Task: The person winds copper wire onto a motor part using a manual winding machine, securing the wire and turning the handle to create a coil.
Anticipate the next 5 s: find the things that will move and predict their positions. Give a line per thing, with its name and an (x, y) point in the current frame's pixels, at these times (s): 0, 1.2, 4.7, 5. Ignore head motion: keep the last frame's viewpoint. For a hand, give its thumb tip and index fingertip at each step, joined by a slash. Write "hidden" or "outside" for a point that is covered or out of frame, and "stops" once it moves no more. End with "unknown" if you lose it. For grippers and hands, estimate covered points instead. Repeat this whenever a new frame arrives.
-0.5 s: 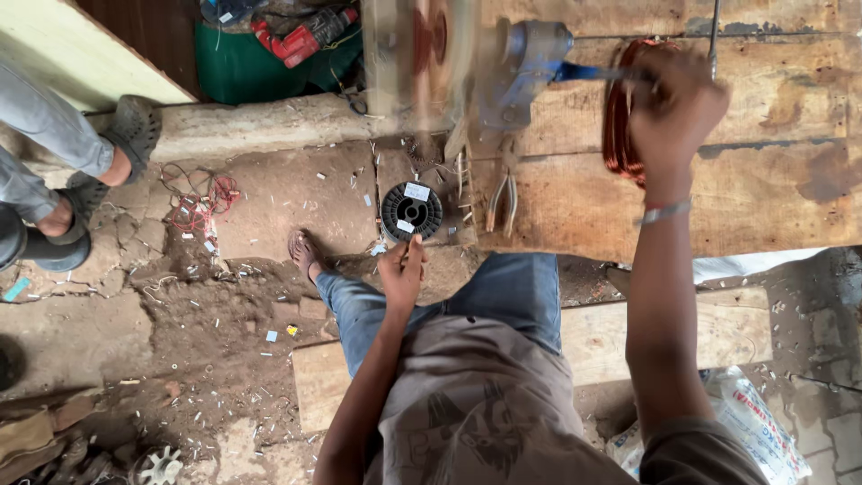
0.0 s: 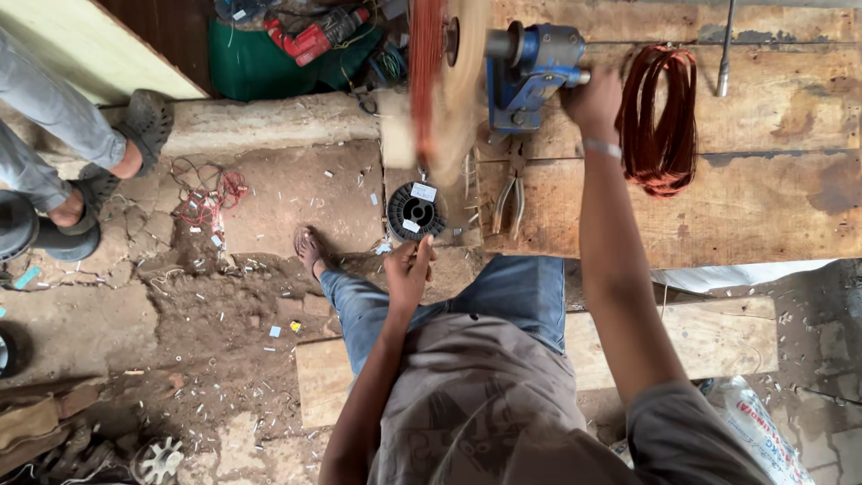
winding machine crank handle: (582, 78) (577, 111) (592, 132) (592, 132)
wooden winding form with white bobbins: (461, 61) (458, 61) hidden (488, 67)
copper wire coil: (426, 65) (449, 37) hidden (450, 63)
left hand: (429, 241)/(432, 258) (418, 194)/(416, 232) (409, 43)/(411, 29) (436, 71)/(433, 63)
right hand: (575, 74)/(570, 85) (564, 121)/(564, 110) (438, 63)/(452, 64) (571, 260)/(601, 237)

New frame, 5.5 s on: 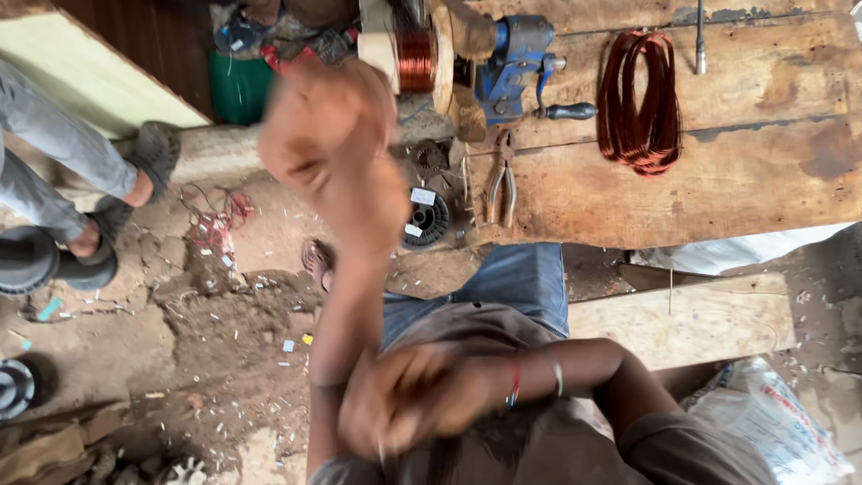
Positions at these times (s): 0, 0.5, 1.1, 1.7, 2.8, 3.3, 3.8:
copper wire coil: (415, 61) (415, 61) (415, 61) (415, 61) (363, 24) (400, 105) (456, 233)
left hand: (283, 96)/(258, 63) (401, 113)/(412, 112) (396, 17)/(384, 19) outside unknown
right hand: (467, 251)/(466, 250) (507, 23)/(506, 32) (420, 175)/(422, 150) (422, 114)/(411, 89) (381, 102)/(369, 96) (425, 190)/(423, 177) (461, 206)/(458, 200)

